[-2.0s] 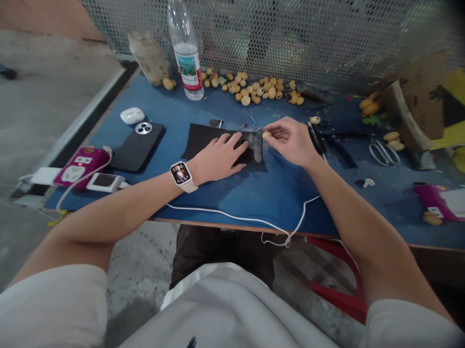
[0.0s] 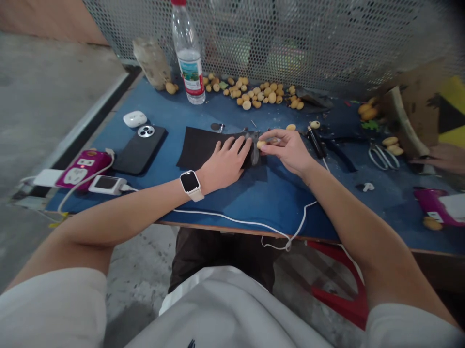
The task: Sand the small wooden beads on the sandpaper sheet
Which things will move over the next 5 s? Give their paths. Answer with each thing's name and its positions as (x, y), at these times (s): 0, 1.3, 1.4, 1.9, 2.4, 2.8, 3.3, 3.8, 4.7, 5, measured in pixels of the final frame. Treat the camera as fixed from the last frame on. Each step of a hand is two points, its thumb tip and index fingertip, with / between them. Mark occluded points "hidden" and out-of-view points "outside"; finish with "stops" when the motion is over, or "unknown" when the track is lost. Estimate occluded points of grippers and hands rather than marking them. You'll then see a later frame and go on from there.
small wooden bead: (261, 145) (257, 155) (258, 157) (257, 157) (255, 163) stops
left hand: (239, 164)/(250, 139) (235, 163)/(250, 144) (235, 163)/(251, 145) (246, 171)/(252, 147) (253, 175)/(249, 149) (252, 172)/(248, 148) (251, 165)/(247, 150) stops
right hand: (255, 149)/(260, 141) (253, 165)/(255, 154) (253, 167)/(256, 156) (251, 165)/(255, 156) (250, 171)/(252, 165) (247, 172)/(249, 167) (252, 170)/(253, 162) stops

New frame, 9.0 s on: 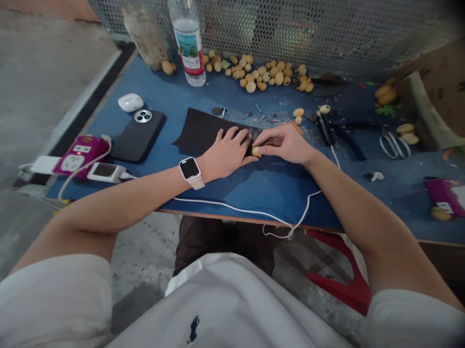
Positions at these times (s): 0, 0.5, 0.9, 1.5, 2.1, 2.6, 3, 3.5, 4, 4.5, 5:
small wooden bead: (256, 152) (254, 152) (260, 141) (261, 141) (258, 149) (258, 140) (256, 136) (257, 146) (255, 144) (256, 134) (252, 139)
left hand: (256, 157)/(251, 138) (253, 163)/(251, 136) (253, 155)/(249, 125) (251, 159)/(248, 130) (252, 159)/(250, 132) (252, 159)/(250, 131) (252, 159)/(250, 130) (252, 159)/(250, 131) (252, 159)/(247, 129) stops
right hand: (254, 156)/(253, 149) (250, 156)/(248, 153) (258, 145)/(251, 137) (255, 143)/(255, 140) (253, 151)/(252, 148) (254, 144)/(258, 144) (252, 142)/(251, 139) (253, 146)/(249, 145) (251, 145)/(249, 143) (253, 140)/(252, 139) (251, 143)/(251, 142)

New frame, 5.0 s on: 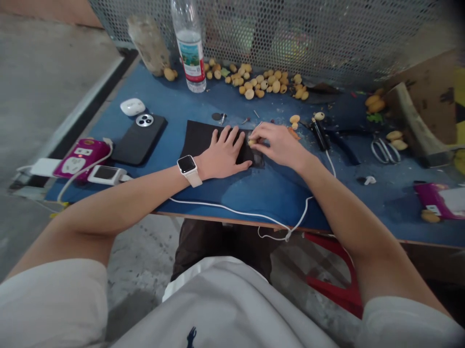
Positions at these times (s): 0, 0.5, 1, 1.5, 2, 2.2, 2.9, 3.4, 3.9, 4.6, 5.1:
small wooden bead: (251, 143) (254, 146) (257, 157) (255, 151) (254, 143) (256, 156) (254, 143) (254, 152) (255, 154) (256, 159) (253, 152)
right hand: (250, 147)/(250, 147) (251, 151)/(252, 150) (251, 156)/(252, 154) (251, 155)/(254, 152) (250, 148)/(253, 146) (250, 157)/(255, 154) (251, 149)/(255, 146) (249, 154)/(254, 151) (249, 156)/(253, 153) (251, 160)/(255, 157) (249, 158)/(252, 154)

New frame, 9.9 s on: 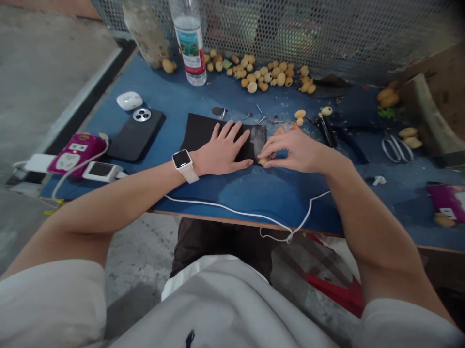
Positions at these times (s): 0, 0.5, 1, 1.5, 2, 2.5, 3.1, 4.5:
small wooden bead: (263, 160) (259, 156) (260, 156) (262, 160) (256, 151) (260, 154) (257, 140) (258, 140)
right hand: (258, 164)/(254, 164) (258, 159)/(252, 159) (260, 158)/(251, 159) (258, 158)/(252, 160) (257, 153)/(247, 155) (255, 154)/(249, 154) (254, 144)/(250, 143) (255, 145)/(250, 144)

